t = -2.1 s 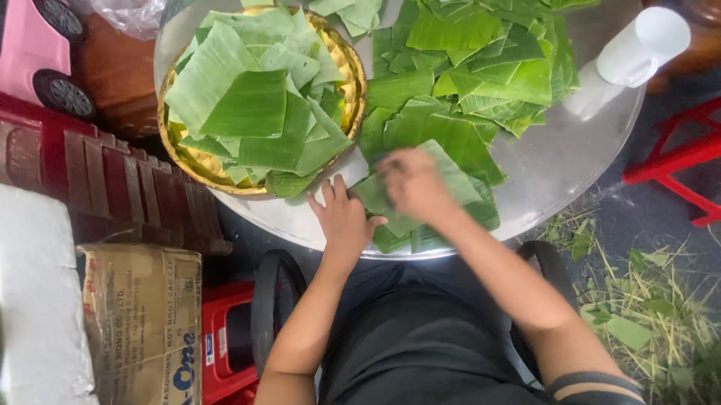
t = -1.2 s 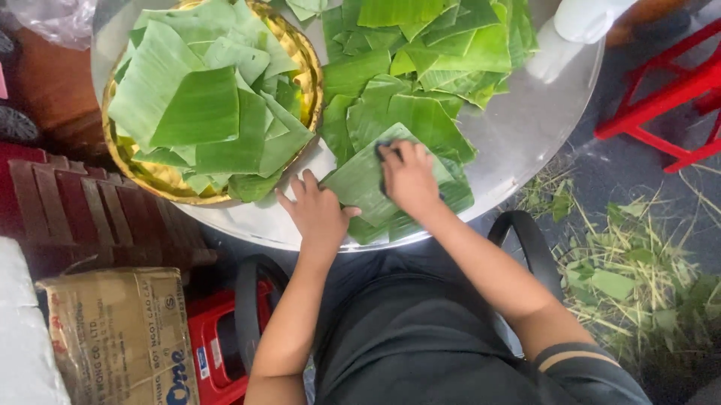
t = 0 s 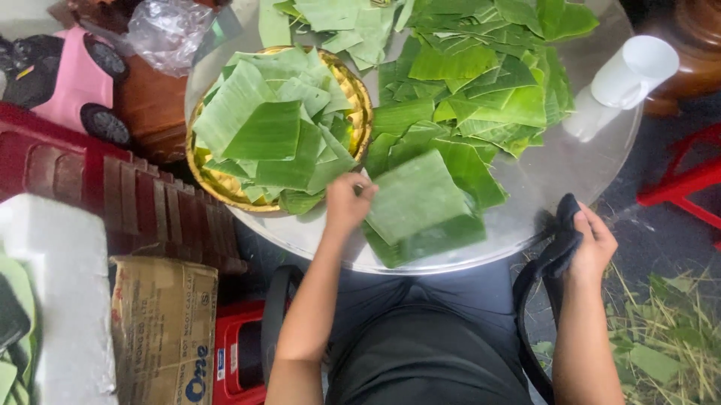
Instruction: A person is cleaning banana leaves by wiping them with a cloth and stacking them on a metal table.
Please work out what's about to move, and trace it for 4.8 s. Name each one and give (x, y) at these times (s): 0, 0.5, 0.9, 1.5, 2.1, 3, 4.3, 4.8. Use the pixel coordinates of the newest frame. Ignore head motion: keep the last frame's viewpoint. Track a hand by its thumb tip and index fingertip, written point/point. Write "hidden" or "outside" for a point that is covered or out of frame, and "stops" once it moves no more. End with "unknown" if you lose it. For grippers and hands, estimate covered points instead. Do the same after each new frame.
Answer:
dark wiping cloth: (562, 234) (553, 237) (496, 223) (501, 223) (504, 226) (451, 225) (435, 236) (552, 242)
pale rectangular banana leaf piece: (415, 197) (273, 146) (272, 145) (269, 125) (297, 142) stops
dark green banana leaf piece: (267, 133) (267, 133) (267, 133) (294, 118) hidden hidden hidden hidden
left hand: (373, 188)/(369, 189) (311, 176)/(301, 171) (338, 185)/(332, 171) (281, 145)/(288, 138) (326, 156)/(333, 148) (403, 255)/(404, 245) (410, 253)/(405, 243) (472, 279)/(469, 257)
right hand: (577, 212)/(579, 202) (564, 212)/(567, 203) (500, 203)/(499, 193) (506, 209)/(503, 200) (509, 210)/(507, 200) (445, 233)/(442, 227) (438, 248)/(434, 240) (558, 230)/(561, 220)

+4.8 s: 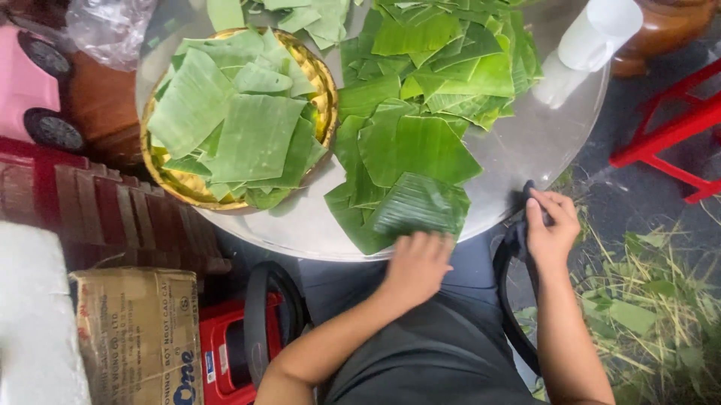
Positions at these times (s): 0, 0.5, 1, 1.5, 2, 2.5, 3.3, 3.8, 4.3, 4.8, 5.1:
dark wiping cloth: (524, 214) (522, 213) (414, 165) (383, 156) (361, 172) (389, 198) (377, 169) (375, 183) (406, 180) (404, 206) (431, 208)
square banana leaf piece: (421, 207) (420, 166) (382, 179) (378, 188) (388, 183) (386, 177) (391, 182) (395, 182) (390, 186) stops
left hand: (448, 258)/(443, 237) (399, 158)/(406, 150) (364, 208)/(353, 195) (360, 204)/(352, 175) (360, 205)/(346, 162) (357, 217)/(346, 161) stops
right hand: (529, 201)/(531, 191) (530, 200)/(531, 191) (414, 174)/(411, 165) (377, 165)/(375, 158) (359, 174)/(359, 171) (364, 212)/(359, 210) (368, 178)/(365, 161) (355, 183)/(353, 165) (377, 160)/(375, 154) (381, 221)/(375, 217) (428, 222)/(422, 216)

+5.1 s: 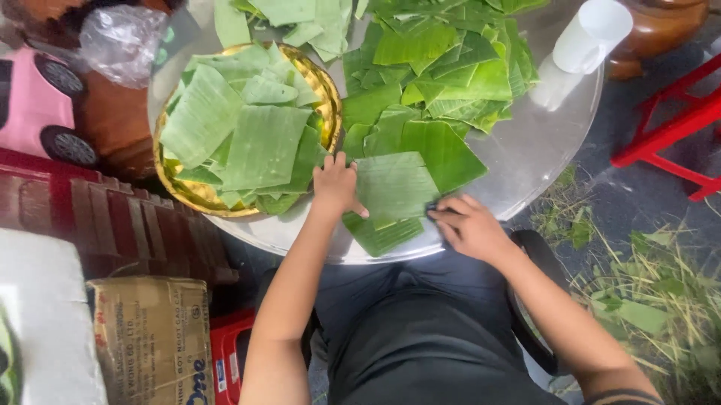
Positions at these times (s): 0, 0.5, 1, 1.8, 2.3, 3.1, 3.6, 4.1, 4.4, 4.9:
dark wiping cloth: (439, 209) (502, 221) (503, 217) (499, 210) (402, 202) (376, 190) (450, 202) (494, 205) (492, 212) (386, 199)
square banana leaf piece: (394, 186) (399, 187) (335, 120) (243, 128) stops
tapered banana leaf piece: (444, 153) (444, 153) (444, 153) (434, 159) (411, 199) (408, 201) (410, 215) (404, 225) (419, 157) (402, 162)
left hand: (366, 216)/(352, 167) (365, 170)/(355, 167) (282, 137)/(294, 127) (393, 201)/(389, 181) (377, 239)/(378, 225) (358, 244)/(364, 225) (375, 224)/(365, 215) (367, 208)/(367, 207) (372, 185)/(385, 182) (365, 209)/(364, 204)
right hand: (436, 223)/(431, 217) (510, 204)/(508, 196) (510, 202)/(508, 194) (504, 203)/(501, 196) (406, 219)/(401, 213) (385, 205)/(381, 199) (445, 211)/(442, 199) (489, 200)/(490, 192) (491, 201)/(492, 193) (381, 199)/(377, 195)

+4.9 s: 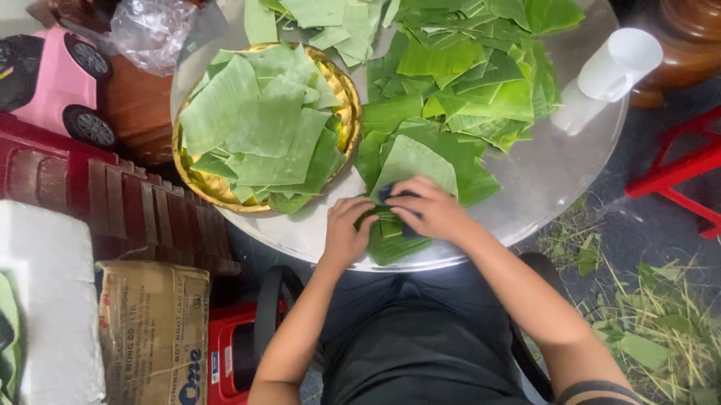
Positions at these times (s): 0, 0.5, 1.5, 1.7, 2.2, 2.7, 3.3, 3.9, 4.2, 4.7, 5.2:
dark wiping cloth: (399, 207) (405, 219) (403, 190) (405, 177) (405, 172) (406, 168) (456, 189) (395, 218) (397, 187) (416, 175) (427, 159)
tapered banana leaf piece: (418, 171) (420, 177) (414, 185) (410, 188) (407, 191) (402, 190) (407, 185) (415, 182) (413, 184) (403, 187) (405, 189)
left hand: (376, 215)/(375, 210) (377, 230)/(376, 195) (373, 229)/(376, 162) (372, 229)/(376, 162) (368, 229)/(377, 165) (368, 229)/(381, 172) stops
right hand: (394, 207)/(390, 202) (385, 218)/(384, 218) (392, 189)/(390, 187) (395, 181)/(393, 177) (392, 165)/(391, 160) (402, 158)/(404, 157) (443, 171)/(448, 167) (385, 243)/(377, 223) (396, 211)/(386, 203) (417, 197)/(409, 188) (420, 172)/(418, 163)

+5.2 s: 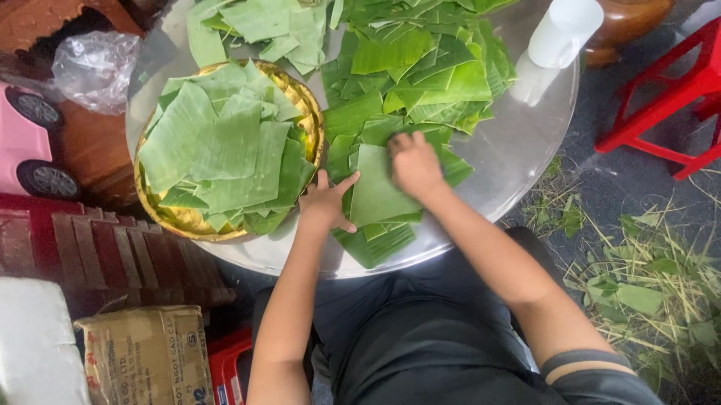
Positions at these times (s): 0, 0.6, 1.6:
dark wiping cloth: (399, 152) (424, 182) (515, 203)
tapered banana leaf piece: (383, 186) (386, 184) (242, 129)
left hand: (354, 232)/(356, 173) (356, 232)/(357, 173) (191, 155)/(184, 148)
right hand: (394, 166)/(391, 157) (423, 203)/(415, 190) (521, 186)/(519, 177)

